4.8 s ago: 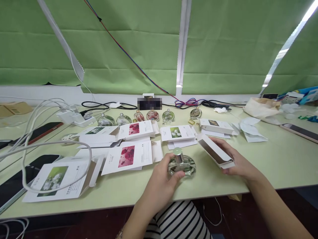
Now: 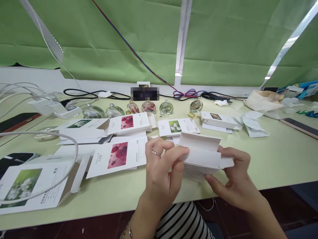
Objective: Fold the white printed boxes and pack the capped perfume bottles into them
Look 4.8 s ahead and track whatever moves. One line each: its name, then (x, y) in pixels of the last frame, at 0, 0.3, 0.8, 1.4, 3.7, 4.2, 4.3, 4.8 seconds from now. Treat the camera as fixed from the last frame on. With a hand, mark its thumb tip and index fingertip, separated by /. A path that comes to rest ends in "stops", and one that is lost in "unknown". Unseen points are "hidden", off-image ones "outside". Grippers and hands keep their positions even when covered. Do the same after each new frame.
white printed perfume box: (200, 161) (197, 160) (199, 159) (196, 163) (118, 92) (114, 98) stops
left hand: (175, 154)/(189, 151) (176, 157)/(187, 152) (182, 164)/(186, 154) (178, 160)/(171, 149) unknown
right hand: (209, 172)/(215, 150) (208, 173)/(214, 154) (214, 168)/(224, 151) (216, 163)/(212, 159) (109, 85)/(109, 81) (103, 91)/(112, 91) (116, 88)/(121, 87) (184, 139)/(181, 120)

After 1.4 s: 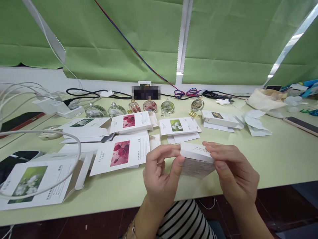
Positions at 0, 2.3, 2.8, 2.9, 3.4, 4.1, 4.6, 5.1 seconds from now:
white printed perfume box: (197, 161) (119, 91) (116, 97) stops
white box with green flower picture: (178, 125) (178, 125) (178, 125) (178, 125) (178, 127) (193, 165) stops
right hand: (217, 162)/(213, 158) (110, 84)/(111, 80) (105, 90)/(113, 90) (118, 87)/(123, 86) (185, 138)/(182, 119) (203, 180)/(194, 150) (211, 179)/(203, 143) (216, 154)/(207, 144)

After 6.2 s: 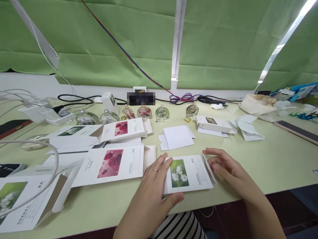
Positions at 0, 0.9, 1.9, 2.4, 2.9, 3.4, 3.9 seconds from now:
white printed perfume box: (110, 102) (110, 102) (110, 102) (110, 102) (105, 100) (153, 77) (174, 110)
left hand: (180, 190)/(170, 159) (180, 191)/(169, 158) (180, 190)/(168, 158) (184, 195)/(170, 160) (170, 178)/(171, 161) (183, 185)/(174, 162) (183, 196)/(171, 160)
right hand: (213, 161)/(206, 152) (211, 171)/(202, 156) (212, 172)/(203, 156) (209, 147)/(203, 134) (99, 104)/(108, 93) (149, 73)/(155, 66) (171, 106)/(177, 100)

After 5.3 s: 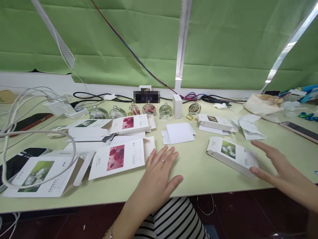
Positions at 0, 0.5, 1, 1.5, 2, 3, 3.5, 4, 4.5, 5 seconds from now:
plain white cardboard box insert: (179, 133) (177, 141) (182, 155) (181, 155) (182, 165) (187, 172) (185, 160) (184, 161) stops
white box with green flower picture: (42, 176) (42, 176) (43, 176) (50, 158) (48, 166) stops
left hand: (180, 175)/(178, 155) (149, 182)/(152, 174) (72, 192)/(64, 186) (73, 172)/(66, 163) (83, 195)/(79, 185) (178, 181)/(177, 155) (170, 172)/(168, 149) (162, 167)/(167, 159) (161, 172)/(164, 170) (161, 168)/(163, 169)
right hand: (249, 165)/(247, 142) (178, 151)/(177, 138) (184, 166)/(181, 154) (185, 165)/(183, 150) (186, 179)/(185, 160) (192, 181)/(188, 157) (197, 165)/(194, 152) (196, 169)/(193, 156) (195, 176)/(193, 158) (194, 178)/(193, 159)

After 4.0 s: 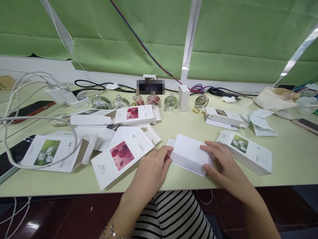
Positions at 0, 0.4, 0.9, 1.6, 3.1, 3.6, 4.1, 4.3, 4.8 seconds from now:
white box with green flower picture: (245, 150) (245, 150) (245, 150) (245, 150) (245, 150) (236, 149) (223, 170) (216, 171) (216, 168)
plain white cardboard box insert: (190, 154) (190, 155) (188, 155) (188, 155) (164, 170) (167, 172) (174, 147) (172, 148) (177, 165)
left hand: (167, 159)/(172, 152) (166, 164)/(170, 163) stops
right hand: (203, 163)/(200, 149) (202, 169)/(200, 152) (201, 172)/(200, 153) (200, 172)/(200, 153) (185, 201)/(192, 166) (230, 158)/(233, 135) (216, 198)/(203, 151) (211, 196)/(203, 153) (213, 195)/(207, 152)

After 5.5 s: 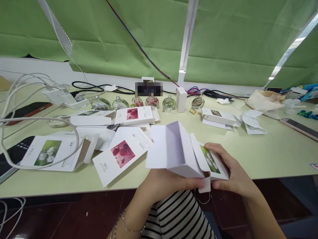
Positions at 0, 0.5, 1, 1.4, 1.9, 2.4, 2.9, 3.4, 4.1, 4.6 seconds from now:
white printed perfume box: (181, 99) (181, 99) (181, 99) (181, 99) (181, 99) (181, 99) (181, 99) (181, 99) (179, 96) (172, 92)
white box with green flower picture: (212, 161) (217, 162) (209, 157) (202, 152) (206, 143) (198, 142) (204, 150) (233, 131) (229, 124) (229, 124)
plain white cardboard box insert: (174, 150) (183, 153) (212, 161) (200, 148) (190, 140) (197, 142) (206, 144) (242, 123) (238, 120) (238, 120)
left hand: (206, 184)/(198, 156) (199, 187)/(173, 130) (205, 166)/(220, 154) (187, 157)/(190, 145) (186, 158)/(169, 132) (189, 159)/(176, 133) (189, 162)/(187, 139) (189, 165)/(184, 144) (190, 168)/(188, 147) (189, 169)/(187, 147)
right hand: (212, 186)/(204, 149) (219, 184)/(207, 146) unknown

